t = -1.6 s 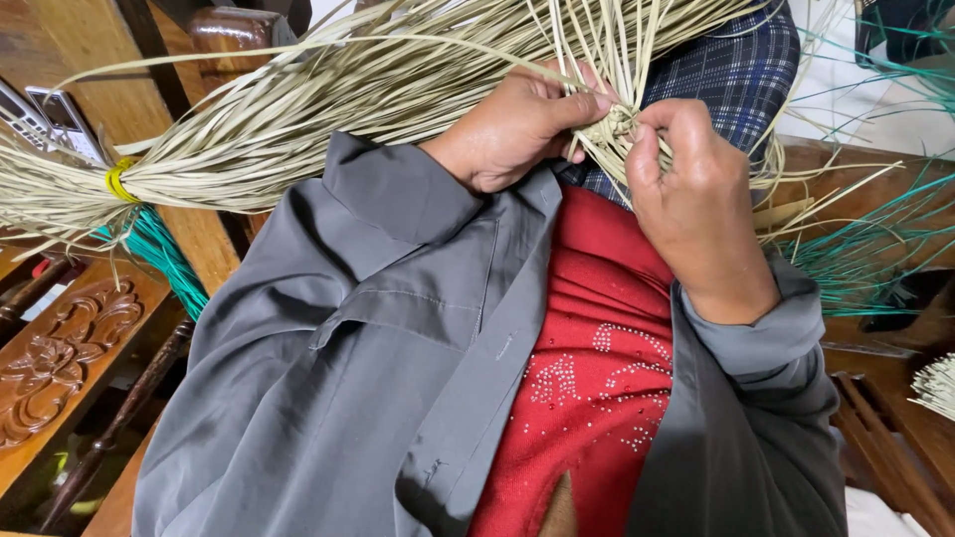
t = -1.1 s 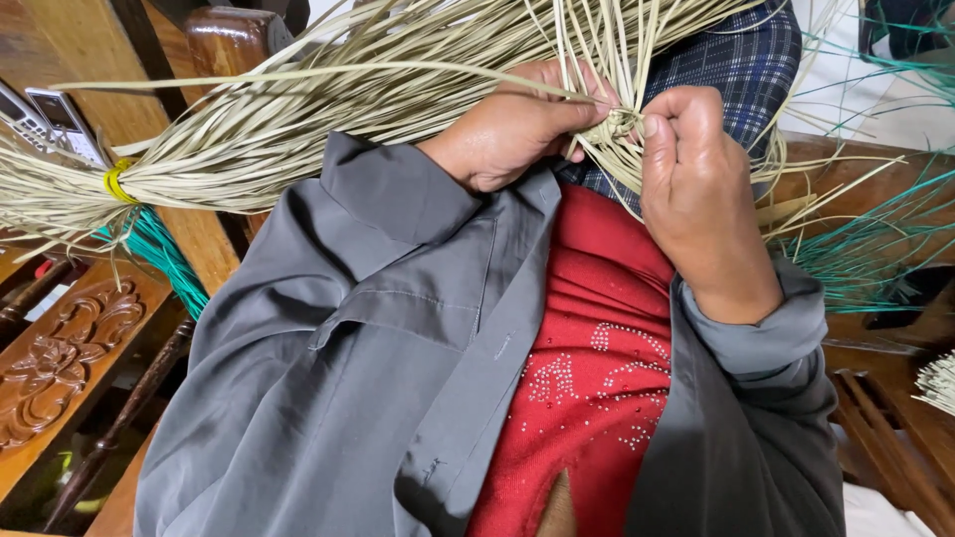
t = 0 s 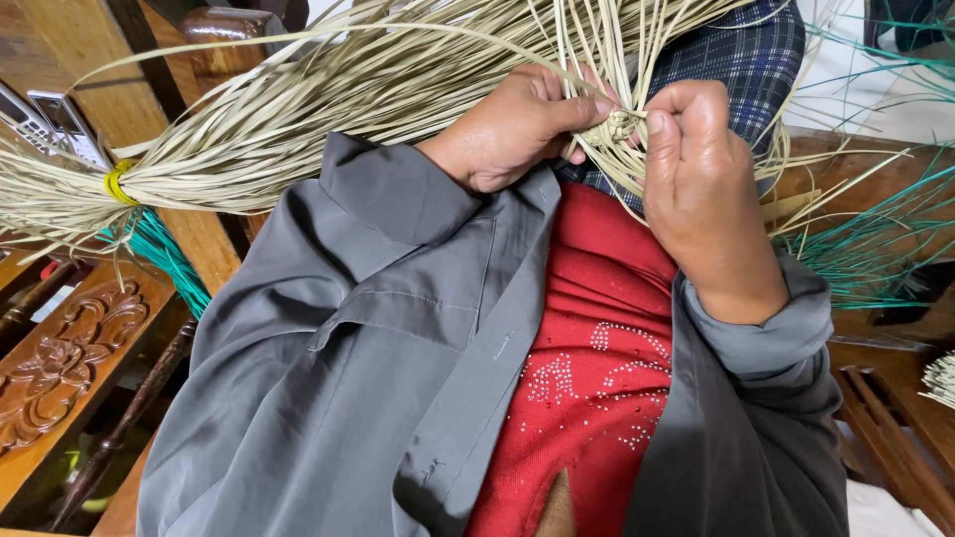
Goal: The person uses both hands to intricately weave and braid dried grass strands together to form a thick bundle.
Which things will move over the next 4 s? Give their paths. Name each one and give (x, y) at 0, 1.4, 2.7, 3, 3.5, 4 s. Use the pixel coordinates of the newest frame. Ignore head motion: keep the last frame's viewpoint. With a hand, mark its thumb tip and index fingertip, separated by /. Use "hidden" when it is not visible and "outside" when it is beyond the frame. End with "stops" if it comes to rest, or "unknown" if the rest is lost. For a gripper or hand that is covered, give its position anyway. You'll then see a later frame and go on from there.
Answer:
woven dried grass piece: (622, 124) (622, 116) (612, 109) (611, 110) (613, 115) (603, 110)
left hand: (602, 111)/(614, 110) (608, 128)/(608, 105) (629, 133)/(611, 145) (627, 140)/(633, 104) (596, 138)/(618, 78) (626, 141)/(635, 122)
right hand: (658, 116)/(661, 110) (621, 159)/(647, 141) (618, 153)/(634, 138) (634, 134)/(642, 131) (618, 151)/(647, 118) (593, 155)/(646, 71)

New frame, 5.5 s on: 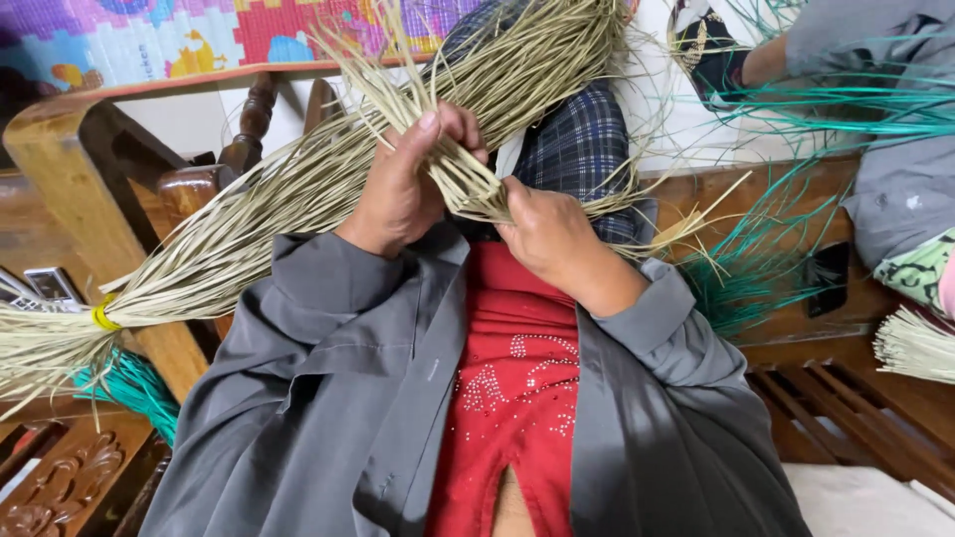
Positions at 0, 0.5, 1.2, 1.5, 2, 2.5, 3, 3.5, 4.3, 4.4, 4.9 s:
woven dried grass piece: (477, 186) (486, 169) (503, 181) (517, 200) (493, 171) (498, 175) (497, 180) stops
left hand: (430, 117)/(456, 134) (476, 197)/(456, 161) (511, 216)/(498, 198) (517, 223)/(499, 214) (515, 200)/(492, 197) (494, 194)/(495, 189) (481, 177)/(483, 180) (476, 169)/(474, 179) (478, 183)/(487, 176) stops
right hand: (499, 215)/(506, 186) (506, 197)/(510, 173) (503, 223)/(516, 225) (505, 221)/(524, 227) (508, 187)/(517, 178) (514, 182)/(523, 171) (503, 198)/(514, 152) (502, 187)/(507, 163) (510, 187)/(511, 163) (511, 187)/(510, 162) (508, 189)/(505, 168)

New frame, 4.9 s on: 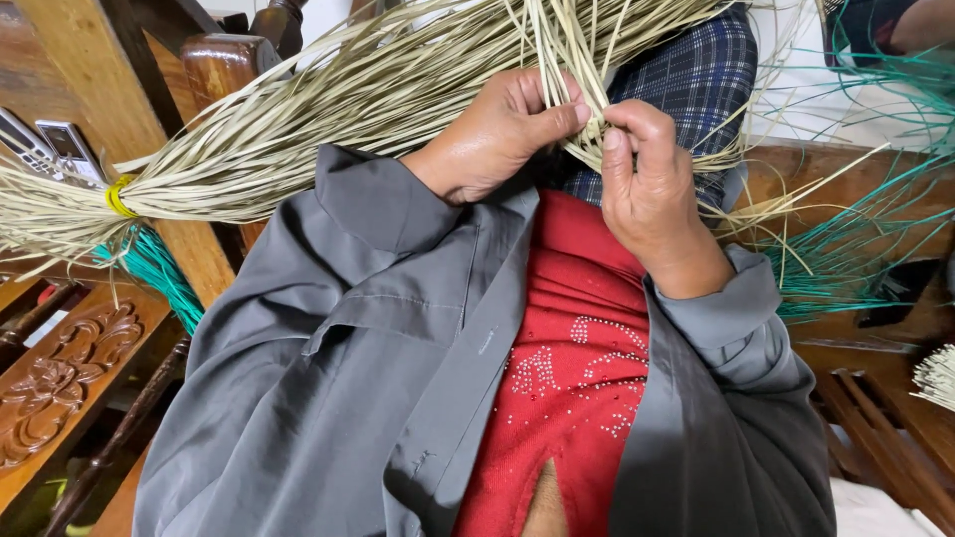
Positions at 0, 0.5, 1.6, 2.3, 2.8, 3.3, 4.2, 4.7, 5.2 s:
woven dried grass piece: (594, 124) (600, 123) (597, 120) (597, 121) (595, 129) (593, 134) (593, 140) (589, 148) (587, 154)
left hand: (580, 120)/(585, 117) (584, 115)/(591, 113) (580, 102)/(586, 112) (578, 104)/(585, 107) (580, 114)/(583, 114) (578, 117)/(586, 116) (577, 128)/(585, 126) (577, 142)/(590, 140) (568, 150)/(580, 140)
right hand: (611, 134)/(618, 107) (618, 135)/(623, 107) (622, 124)/(634, 107) (614, 127)/(630, 111) (613, 138)/(626, 138) (614, 157)/(608, 146) (613, 145)/(625, 124) (605, 150)/(606, 135) (601, 154)/(600, 141)

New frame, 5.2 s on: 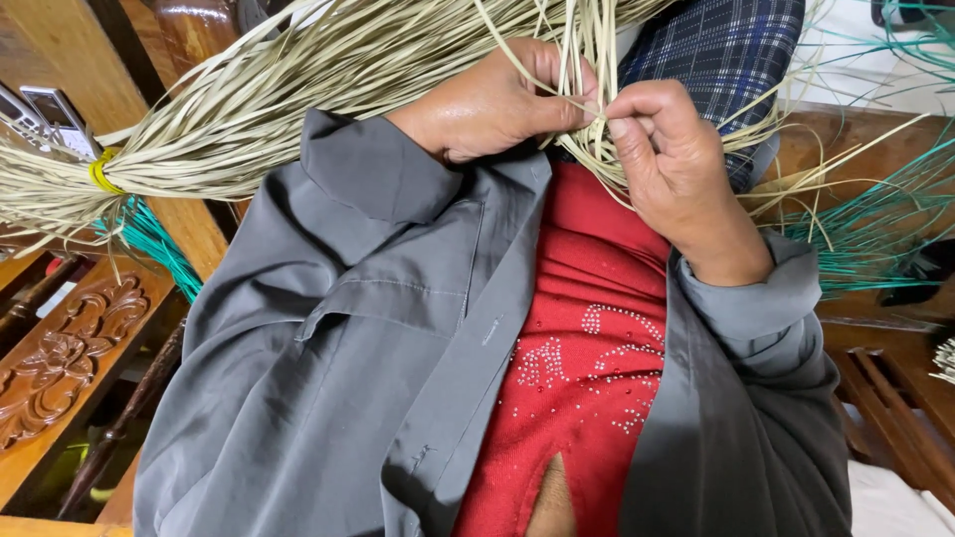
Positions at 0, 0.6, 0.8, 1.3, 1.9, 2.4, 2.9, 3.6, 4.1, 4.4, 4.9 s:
woven dried grass piece: (598, 125) (580, 127) (589, 129) (589, 126) (591, 123) (591, 115) (592, 120) (591, 107) (609, 109) stops
left hand: (578, 121)/(591, 110) (570, 44)/(577, 121) (569, 121)/(582, 117) (550, 129)/(587, 119) (556, 122)/(583, 115) (564, 102)/(581, 97) (590, 100)/(592, 100) (578, 74)/(573, 91) (589, 104)/(589, 96) (592, 99)/(591, 98) (590, 107)/(592, 104)
right hand: (613, 125)/(613, 110) (605, 126)/(605, 113) (609, 124)/(612, 109) (616, 128)/(625, 93) (594, 137)/(631, 97) (575, 163)/(635, 95) (575, 157)/(621, 103) (574, 170)/(626, 100) (594, 153)/(634, 98) (609, 143)/(656, 98) (622, 125)/(631, 112)

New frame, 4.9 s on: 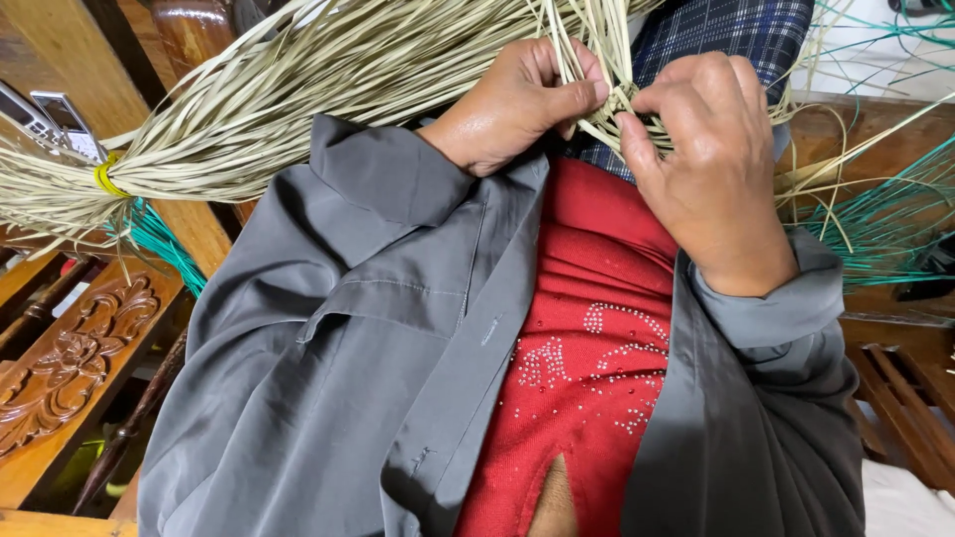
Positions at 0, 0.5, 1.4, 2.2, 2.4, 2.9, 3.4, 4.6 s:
woven dried grass piece: (619, 101) (619, 111) (621, 110) (664, 83) (760, 54) (602, 47) (615, 98) (687, 21)
left hand: (597, 97)/(599, 94) (602, 110)/(606, 103) (600, 108)/(602, 105) (614, 88)/(618, 74) (616, 155)/(626, 137) (642, 71)/(666, 35) (615, 116)/(643, 79) outside
right hand: (629, 115)/(638, 102) (636, 118)/(642, 120) (634, 119)/(652, 115) (658, 143)/(678, 103) (723, 99)/(711, 124) (597, 111)/(595, 154) (581, 128)/(579, 147) (713, 75)/(715, 46)

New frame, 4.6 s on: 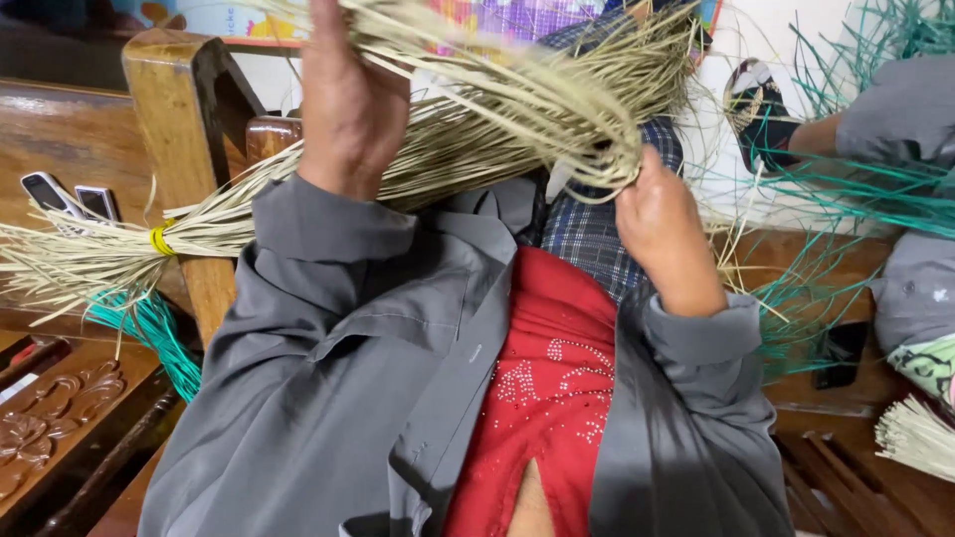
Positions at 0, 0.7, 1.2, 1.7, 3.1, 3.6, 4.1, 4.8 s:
woven dried grass piece: (604, 149) (586, 145) (577, 144) (654, 45) hidden hidden outside outside
left hand: (319, 3)/outside (600, 171)/(588, 138) (577, 154)/(573, 146) (493, 180)/(478, 80) (424, 184)/(403, 107) (327, 159)/(247, 89) (290, 175)/(215, 119) (294, 169)/(232, 112)
right hand: (628, 183)/(628, 165) (600, 166)/(613, 159) (593, 182)/(599, 171) (658, 102)/(665, 91) unknown

